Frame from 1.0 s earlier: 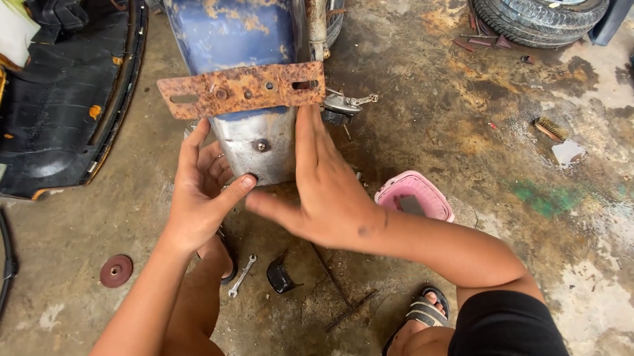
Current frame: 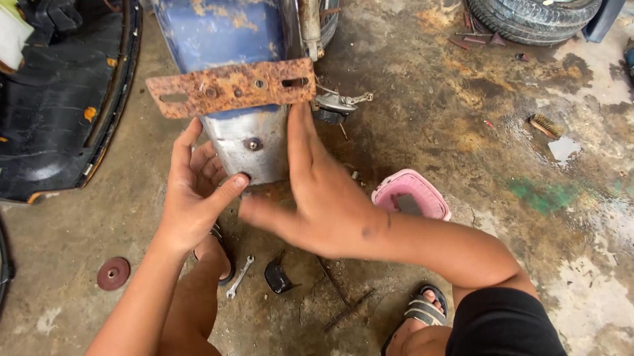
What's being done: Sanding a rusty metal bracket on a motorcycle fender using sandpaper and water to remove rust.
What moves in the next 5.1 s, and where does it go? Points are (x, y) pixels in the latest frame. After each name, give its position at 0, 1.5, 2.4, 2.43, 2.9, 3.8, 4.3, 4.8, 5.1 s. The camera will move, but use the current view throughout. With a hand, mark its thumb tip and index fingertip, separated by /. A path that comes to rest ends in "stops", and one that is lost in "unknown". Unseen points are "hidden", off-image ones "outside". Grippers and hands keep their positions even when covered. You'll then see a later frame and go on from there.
right hand: (240, 194)/(292, 98) (243, 197)/(291, 99) (234, 205)/(284, 97) (234, 213)/(290, 99) (248, 213)/(296, 104) (244, 238)/(295, 119) (253, 239)/(299, 127) (208, 287)/(278, 149) (201, 269)/(286, 156)

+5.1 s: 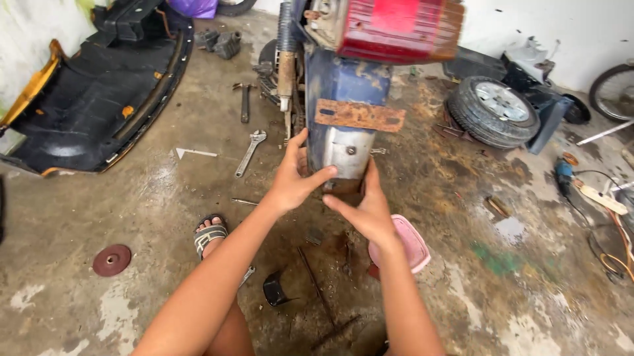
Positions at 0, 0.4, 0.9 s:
left hand: (329, 172)/(301, 132) (330, 161)/(306, 125) (331, 165)/(323, 134)

